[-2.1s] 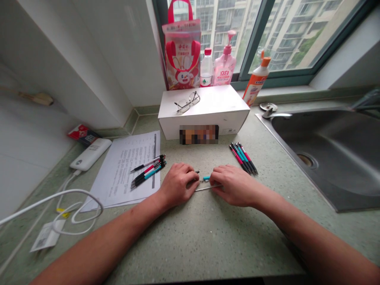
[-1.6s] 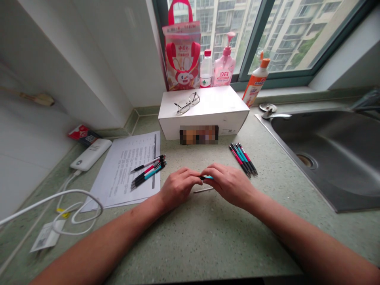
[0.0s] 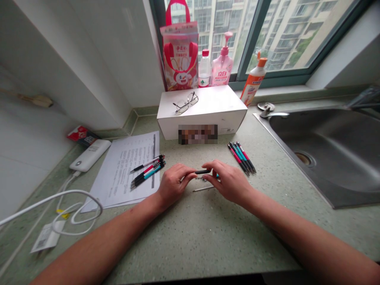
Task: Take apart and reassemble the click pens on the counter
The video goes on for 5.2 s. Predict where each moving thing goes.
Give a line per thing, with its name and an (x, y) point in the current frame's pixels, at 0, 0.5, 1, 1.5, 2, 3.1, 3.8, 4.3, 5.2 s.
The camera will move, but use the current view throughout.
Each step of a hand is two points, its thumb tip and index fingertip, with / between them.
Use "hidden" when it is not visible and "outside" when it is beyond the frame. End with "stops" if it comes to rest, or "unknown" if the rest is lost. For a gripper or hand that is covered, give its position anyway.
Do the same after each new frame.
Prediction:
black pen grip section: (202, 172) (200, 172) (203, 171) (201, 177) (200, 195) (202, 174) stops
left hand: (197, 175)/(197, 174) (196, 175)/(197, 173) (195, 174)/(197, 172) (190, 170)/(193, 167) (189, 171)/(191, 171) (194, 176)/(196, 176) stops
right hand: (203, 174)/(204, 171) (204, 173)/(206, 174) (205, 174)/(205, 172) (205, 179)/(204, 177) (204, 199)/(201, 196) (204, 175)/(205, 175) (203, 177)/(203, 175) (202, 178)/(201, 175) (201, 178)/(201, 173)

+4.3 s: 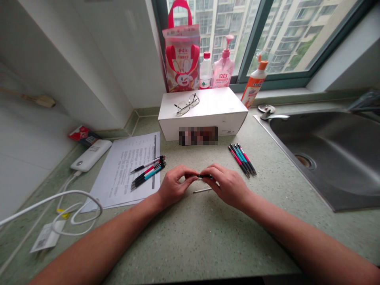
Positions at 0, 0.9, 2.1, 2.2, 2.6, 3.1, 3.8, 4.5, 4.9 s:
thin white ink refill: (204, 190) (204, 190) (204, 190) (204, 190) (204, 190) (204, 190) (201, 190) (206, 180) (204, 179)
black pen grip section: (203, 176) (203, 175) (204, 176) (201, 175) (201, 175) (209, 195) (207, 192) stops
left hand: (197, 178)/(198, 176) (197, 178)/(198, 175) (196, 178)/(197, 175) (196, 178)/(197, 175) (197, 178)/(198, 176) (205, 195)/(204, 193) (198, 179)/(197, 180) stops
right hand: (203, 179)/(201, 176) (202, 180)/(201, 174) (203, 179)/(203, 174) (204, 178)/(203, 176) (203, 178)/(204, 177) (209, 174)/(210, 177) (208, 186)/(210, 188) (214, 176)/(216, 180) (213, 176)/(215, 179)

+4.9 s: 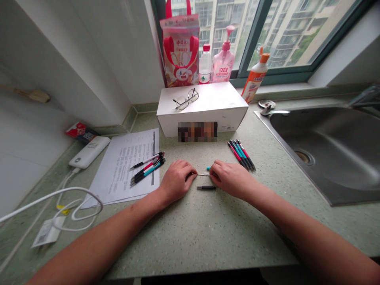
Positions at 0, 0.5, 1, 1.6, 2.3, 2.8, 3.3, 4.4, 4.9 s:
teal pen barrel: (208, 169) (209, 168) (209, 167) (208, 168) (213, 167) (212, 170) (206, 172) (205, 170) (211, 159)
left hand: (196, 174)/(196, 175) (195, 174)/(195, 176) (195, 173)/(194, 175) (196, 175)/(195, 176) (202, 179)/(208, 173) (201, 177)/(205, 171) (200, 175)/(202, 172) (196, 171)/(197, 172) (200, 177)/(199, 174)
right hand: (212, 172)/(214, 175) (212, 171)/(215, 174) (211, 171)/(214, 174) (209, 173)/(212, 175) (212, 167)/(213, 165) (212, 170)/(214, 170) (208, 172)/(209, 173) (204, 172)/(205, 171) (211, 163)/(209, 159)

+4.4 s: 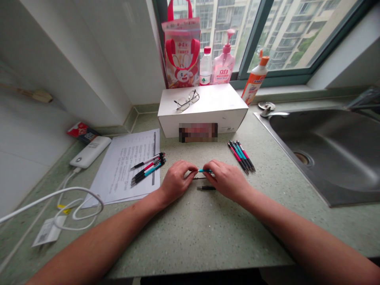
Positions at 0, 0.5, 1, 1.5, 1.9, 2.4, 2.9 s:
teal pen barrel: (205, 171) (211, 160) (216, 155) (214, 156) (214, 157) (205, 160) (205, 157)
thin white ink refill: (201, 178) (206, 177) (207, 179) (203, 168) (200, 159) (197, 156) (199, 155)
left hand: (196, 172)/(197, 173) (200, 178)/(200, 174) (197, 174)/(196, 174) (191, 168)/(192, 169) (186, 163)/(189, 162) (195, 170)/(189, 151) (206, 189)/(206, 183)
right hand: (204, 172)/(205, 172) (211, 164)/(209, 159) (217, 158)/(213, 153) (216, 159)/(212, 154) (216, 159)/(210, 156) (213, 166)/(202, 158) (216, 164)/(204, 155)

